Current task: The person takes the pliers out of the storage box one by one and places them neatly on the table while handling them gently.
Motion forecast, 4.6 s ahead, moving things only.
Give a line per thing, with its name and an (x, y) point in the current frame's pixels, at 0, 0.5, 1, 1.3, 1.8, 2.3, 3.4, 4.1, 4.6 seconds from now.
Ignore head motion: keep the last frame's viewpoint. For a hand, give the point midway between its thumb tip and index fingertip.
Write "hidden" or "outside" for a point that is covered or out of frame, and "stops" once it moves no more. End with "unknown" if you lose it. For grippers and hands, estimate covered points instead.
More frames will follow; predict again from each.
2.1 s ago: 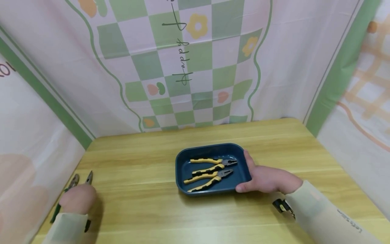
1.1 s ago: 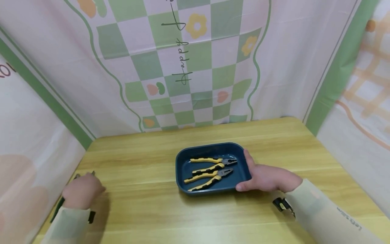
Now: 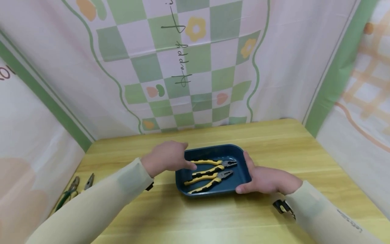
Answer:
orange-yellow and black combination pliers: (211, 180) (211, 180) (211, 180) (211, 180) (211, 180) (213, 180) (212, 170) (201, 150) (178, 145)
left hand: (199, 158) (202, 177) (206, 182) (203, 178) (206, 176) (210, 175) (209, 167) (196, 160) (179, 158)

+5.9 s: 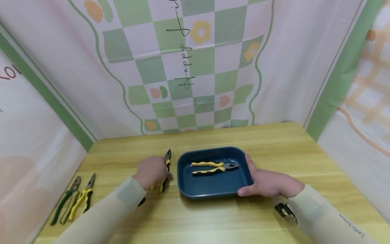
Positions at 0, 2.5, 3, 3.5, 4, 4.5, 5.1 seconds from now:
orange-yellow and black combination pliers: (166, 171) (102, 188) (103, 188) (99, 194) stops
left hand: (175, 176) (108, 197) (107, 198) (122, 190) (176, 146) (213, 157) (216, 168)

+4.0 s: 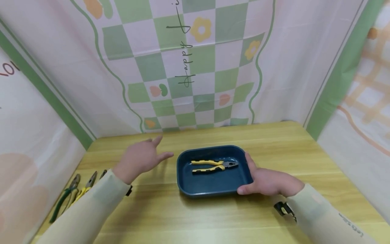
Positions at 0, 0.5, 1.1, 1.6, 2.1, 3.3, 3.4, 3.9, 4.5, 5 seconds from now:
yellow and black combination pliers: (216, 165) (216, 165) (216, 165) (216, 168) (220, 172) (218, 170) (216, 170) (215, 167) (213, 159) (201, 146)
left hand: (175, 145) (213, 155) (216, 166) (215, 174) (216, 177) (216, 169) (216, 168) (214, 166) (212, 162) (203, 153)

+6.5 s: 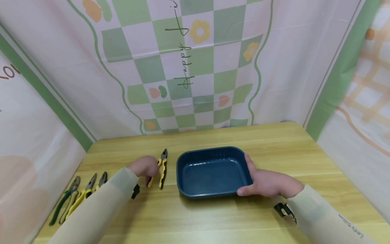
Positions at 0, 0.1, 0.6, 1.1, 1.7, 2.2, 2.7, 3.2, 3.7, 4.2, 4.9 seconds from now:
yellow and black combination pliers: (162, 165) (160, 167) (163, 167) (153, 172) (151, 172) (146, 175) (129, 182) (120, 185) stops

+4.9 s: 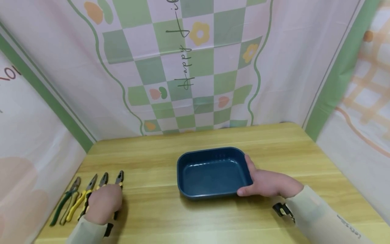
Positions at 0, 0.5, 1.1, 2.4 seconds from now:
dark blue storage box: (214, 173) (211, 179) (206, 193) (207, 191)
right hand: (251, 172) (249, 178) (245, 190) (250, 169)

